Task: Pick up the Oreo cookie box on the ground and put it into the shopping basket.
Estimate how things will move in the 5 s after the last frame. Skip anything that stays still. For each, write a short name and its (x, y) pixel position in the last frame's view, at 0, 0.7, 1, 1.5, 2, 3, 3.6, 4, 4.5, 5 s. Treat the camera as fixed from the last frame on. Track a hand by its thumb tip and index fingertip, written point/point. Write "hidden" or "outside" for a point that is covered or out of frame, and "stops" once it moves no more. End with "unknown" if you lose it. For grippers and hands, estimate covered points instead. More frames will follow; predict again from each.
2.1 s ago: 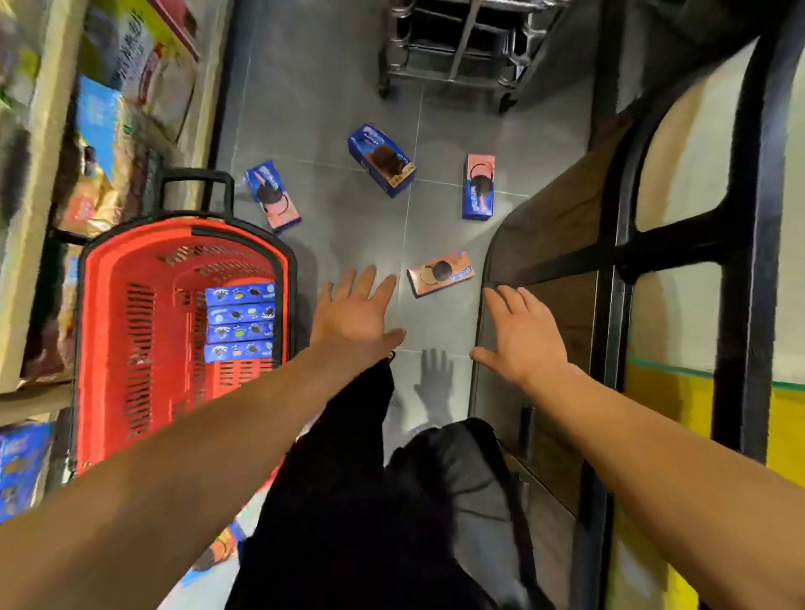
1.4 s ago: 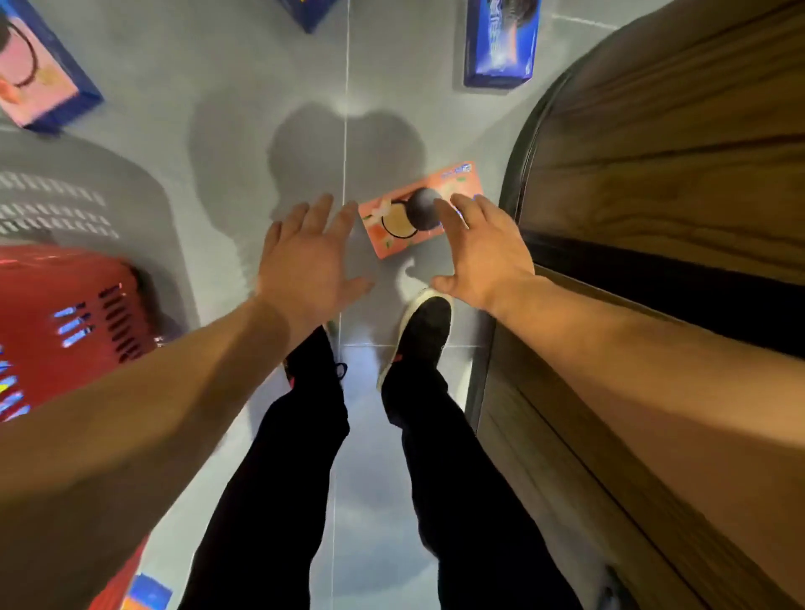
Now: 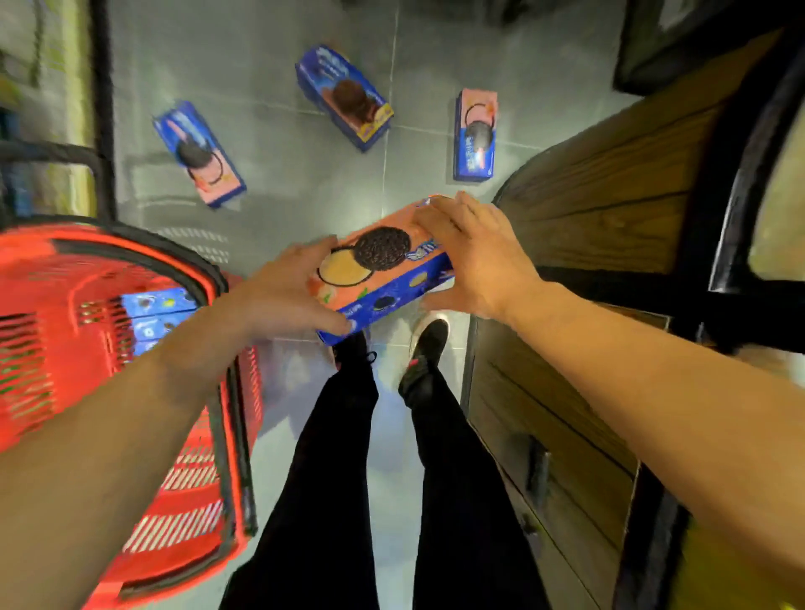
peach-orange and blue Oreo box: (381, 265) outside outside outside (72, 514) (190, 387) (184, 393) stops
left hand: (348, 331)/(349, 248) outside outside outside (18, 533)/outside (172, 401)/(138, 378) outside outside outside (379, 342)/(343, 160)
right hand: (420, 308)/(419, 217) outside outside outside (91, 522)/(147, 464) (215, 394)/(235, 362) (72, 577)/(97, 495) outside outside (557, 397)/(675, 257)

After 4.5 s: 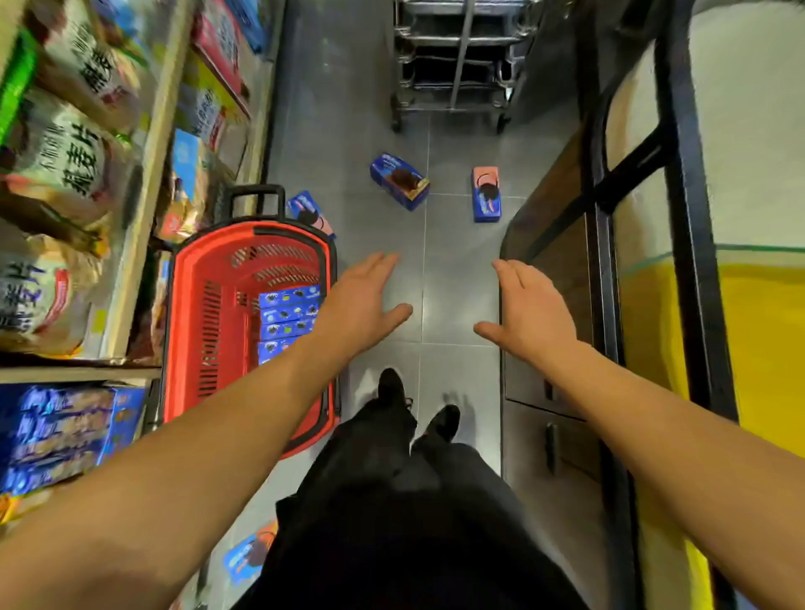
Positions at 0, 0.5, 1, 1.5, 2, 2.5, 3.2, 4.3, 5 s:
pink and blue Oreo box: (487, 194) (487, 194) (487, 194) (487, 194) (486, 188) (467, 207) (447, 116) (353, 210) (274, 473)
left hand: (406, 307)/(391, 253) (419, 153)/(408, 107) (454, 105)/(446, 82) (451, 173)/(450, 152) (467, 199)/(477, 173) (451, 206)/(469, 188) (423, 117)/(440, 91) (300, 233)/(296, 202) (218, 502)/(209, 451)
right hand: (471, 322)/(497, 258) (485, 177)/(518, 128) (492, 139)/(515, 112) (467, 189)/(487, 180) (469, 206)/(499, 198) (473, 223)/(482, 201) (469, 136)/(471, 102) (401, 183)/(410, 127) (313, 449)/(331, 390)

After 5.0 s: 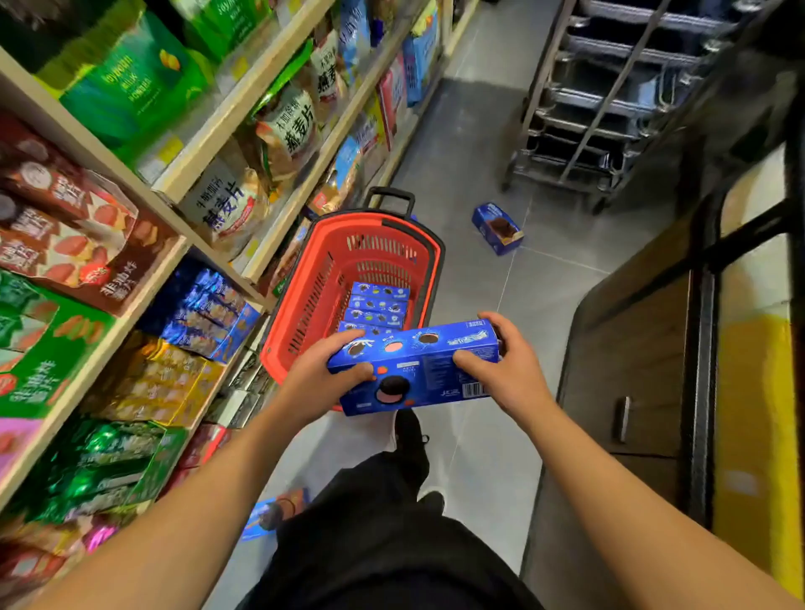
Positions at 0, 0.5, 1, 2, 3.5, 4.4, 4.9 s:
pink and blue Oreo box: (415, 366) (371, 424) (295, 357) (359, 365) (353, 364) stops
left hand: (371, 368)/(364, 337) (326, 417)/(329, 387) (262, 352)/(269, 333) (337, 372)/(341, 352) (473, 287)/(463, 241) (540, 163)/(534, 132) (528, 163)/(523, 135)
right hand: (455, 354)/(477, 317) (415, 409)/(441, 376) (322, 353)/(343, 336) (377, 378)/(385, 364) (526, 320)/(558, 278) (587, 185)/(617, 154) (569, 180)/(581, 160)

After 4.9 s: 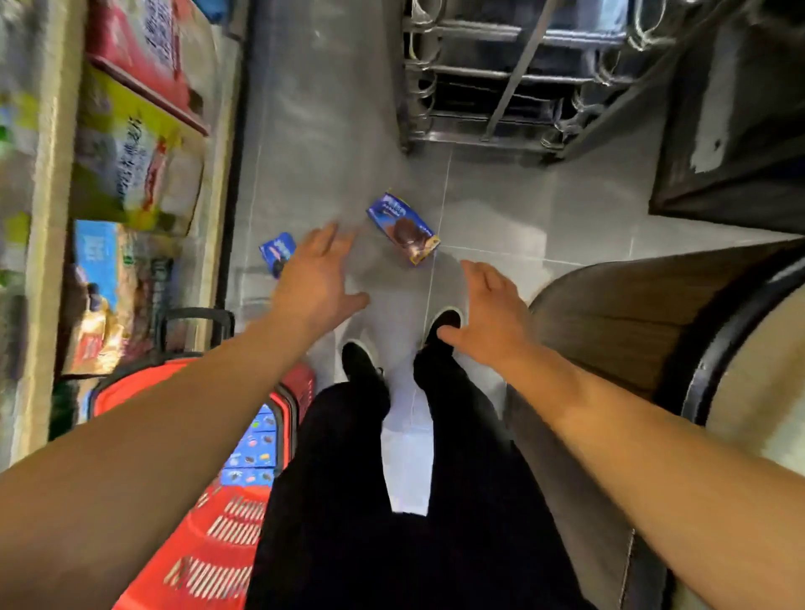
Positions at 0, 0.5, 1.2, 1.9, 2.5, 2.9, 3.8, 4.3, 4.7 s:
blue and brown chocolate Oreo cake box: (402, 228) (402, 228) (404, 225) (386, 232) (311, 222) (355, 483) outside outside outside
left hand: (366, 303)/(348, 230) (396, 268)/(390, 228) (394, 235)/(409, 201) (370, 245)/(379, 203) (270, 244)/(303, 205) (294, 608)/(245, 419) outside outside outside
right hand: (442, 332)/(468, 263) (412, 275)/(436, 239) (412, 258)/(434, 228) (413, 267)/(418, 214) (403, 255)/(389, 154) (457, 516)/(443, 401) outside outside outside

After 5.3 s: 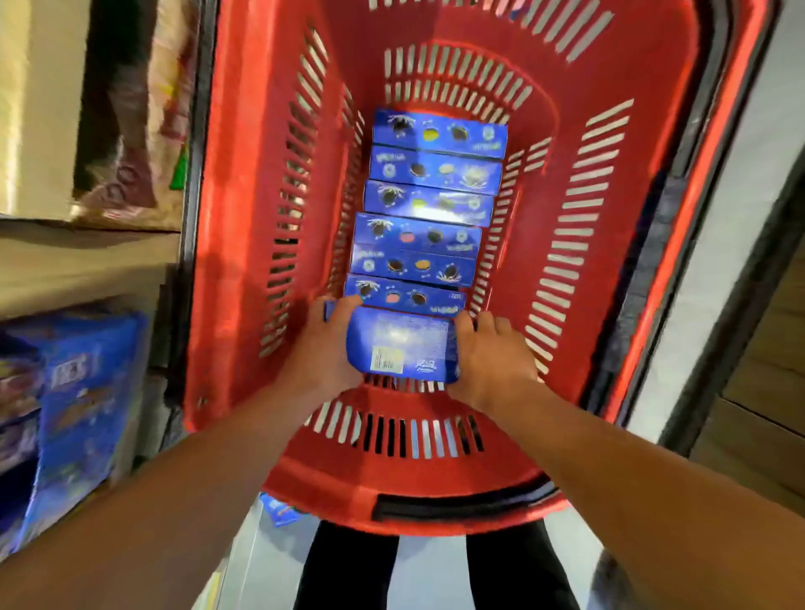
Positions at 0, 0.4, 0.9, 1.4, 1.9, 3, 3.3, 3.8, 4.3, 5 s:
blue and brown chocolate Oreo cake box: (400, 343) (403, 326) (403, 335) (413, 332) stops
left hand: (355, 368)/(359, 303) (373, 352)/(369, 290) (379, 348)/(379, 292) (392, 349)/(380, 286) outside/(451, 462) unknown
right hand: (447, 381)/(461, 313) (444, 355)/(455, 301) (439, 352)/(439, 297) (436, 356)/(441, 292) outside unknown

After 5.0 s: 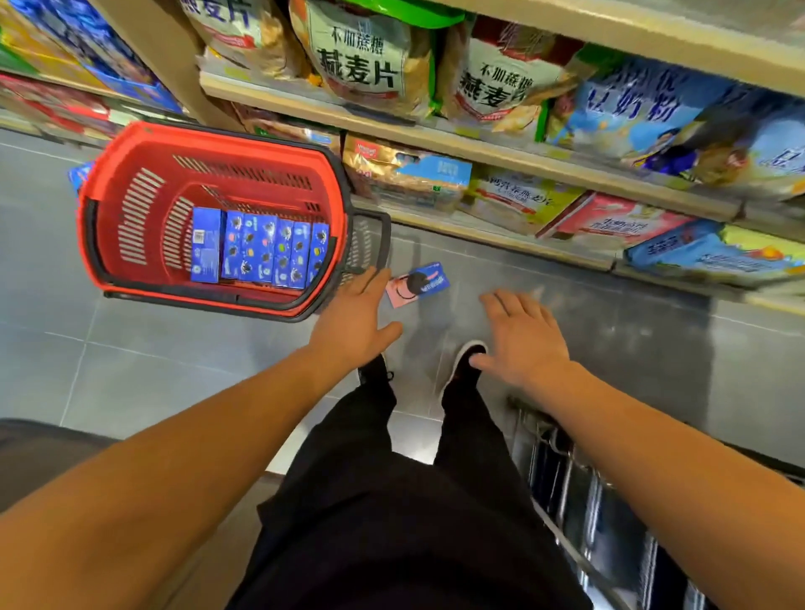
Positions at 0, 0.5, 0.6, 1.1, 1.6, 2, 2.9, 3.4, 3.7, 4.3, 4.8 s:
pink and blue Oreo box: (416, 284) (416, 284) (416, 284) (416, 284) (417, 284) (437, 302) (408, 327) (437, 396) (401, 413) (153, 347) (28, 232)
left hand: (400, 324)/(383, 266) (438, 323)/(411, 289) (431, 324)/(406, 294) (420, 314)/(406, 287) (413, 302)/(402, 273) (432, 321)/(421, 286) (405, 374)/(392, 305) (398, 483)/(356, 373) (344, 451)/(307, 390) (37, 345)/(24, 293) outside
right hand: (470, 351)/(485, 288) (479, 331)/(484, 282) (473, 332)/(475, 289) (441, 323)/(442, 290) (429, 288)/(422, 268) (455, 317)/(441, 280) (476, 359)/(456, 286) (500, 405)/(496, 320) (463, 404)/(502, 300) (137, 314)/(202, 253) outside/(38, 134)

